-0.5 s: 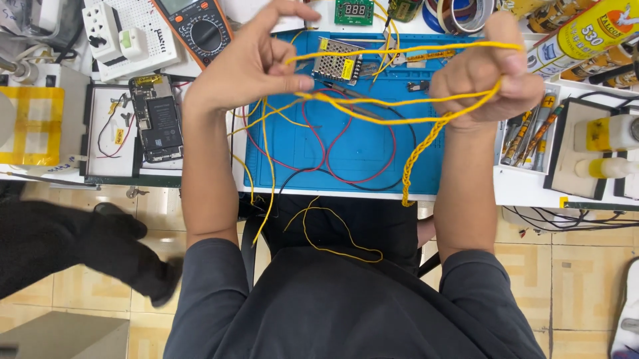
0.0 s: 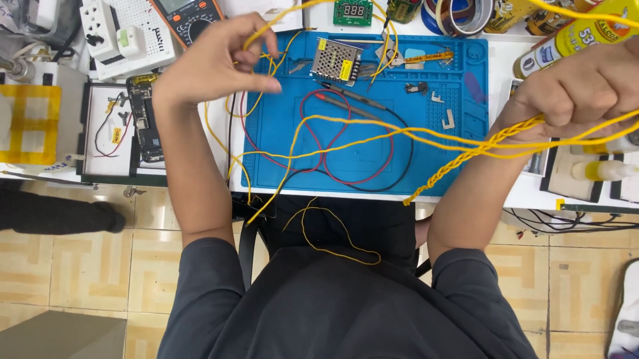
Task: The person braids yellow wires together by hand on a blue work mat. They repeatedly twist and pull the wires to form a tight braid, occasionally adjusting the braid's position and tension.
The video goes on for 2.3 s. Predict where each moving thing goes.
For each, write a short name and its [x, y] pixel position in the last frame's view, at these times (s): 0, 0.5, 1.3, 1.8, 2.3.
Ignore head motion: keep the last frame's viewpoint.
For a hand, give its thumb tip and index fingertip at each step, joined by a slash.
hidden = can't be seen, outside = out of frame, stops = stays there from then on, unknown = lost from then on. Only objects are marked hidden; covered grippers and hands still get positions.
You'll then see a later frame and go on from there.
partly braided yellow wires: [489, 146] [448, 154] [447, 244] [403, 233] [378, 223]
left hand: [280, 87]/[272, 57] outside [281, 256]/[268, 228] [380, 248]/[379, 246] [368, 218]/[363, 222]
right hand: [623, 94]/outside [456, 143]/[436, 158] [456, 239]/[437, 232] [391, 226]/[393, 230] [374, 218]/[382, 223]

